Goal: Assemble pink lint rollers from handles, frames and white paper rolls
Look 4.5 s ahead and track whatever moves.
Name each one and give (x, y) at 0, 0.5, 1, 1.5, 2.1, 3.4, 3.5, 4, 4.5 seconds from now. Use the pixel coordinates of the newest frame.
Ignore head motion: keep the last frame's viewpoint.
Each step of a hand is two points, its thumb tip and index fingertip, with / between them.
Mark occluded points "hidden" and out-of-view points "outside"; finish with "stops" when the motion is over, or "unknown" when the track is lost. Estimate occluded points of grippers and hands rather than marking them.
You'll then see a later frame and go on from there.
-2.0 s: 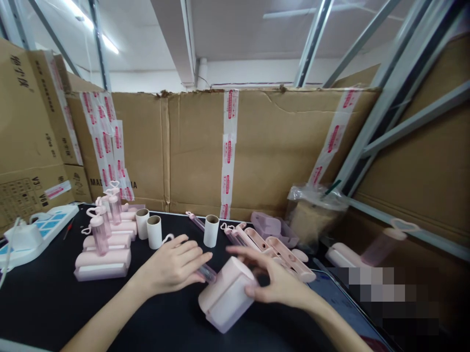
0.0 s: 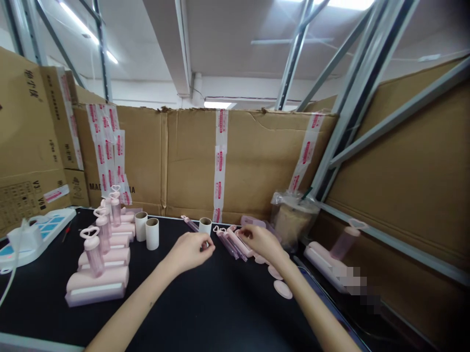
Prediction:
translucent purple roller handle: (228, 244) (226, 246) (229, 290) (219, 260) (198, 256) (199, 261) (198, 262) (200, 265) (185, 276)
pink roller frame: (270, 249) (270, 249) (269, 255) (266, 234) (221, 247) (219, 250) (219, 251) (220, 257) (205, 279)
left hand: (213, 246)/(212, 249) (215, 268)/(223, 250) (221, 288)/(226, 272) (209, 264)/(215, 256) (197, 262)/(199, 253) (199, 267)/(200, 256) (198, 268)/(199, 257) (200, 271)/(201, 263) (183, 280)/(186, 275)
right hand: (241, 232)/(241, 236) (238, 252)/(234, 248) (263, 245)/(264, 247) (271, 238)/(268, 232) (221, 245)/(214, 241) (218, 260)/(218, 250) (216, 261)/(217, 252) (214, 255)/(218, 259) (244, 232)/(242, 231)

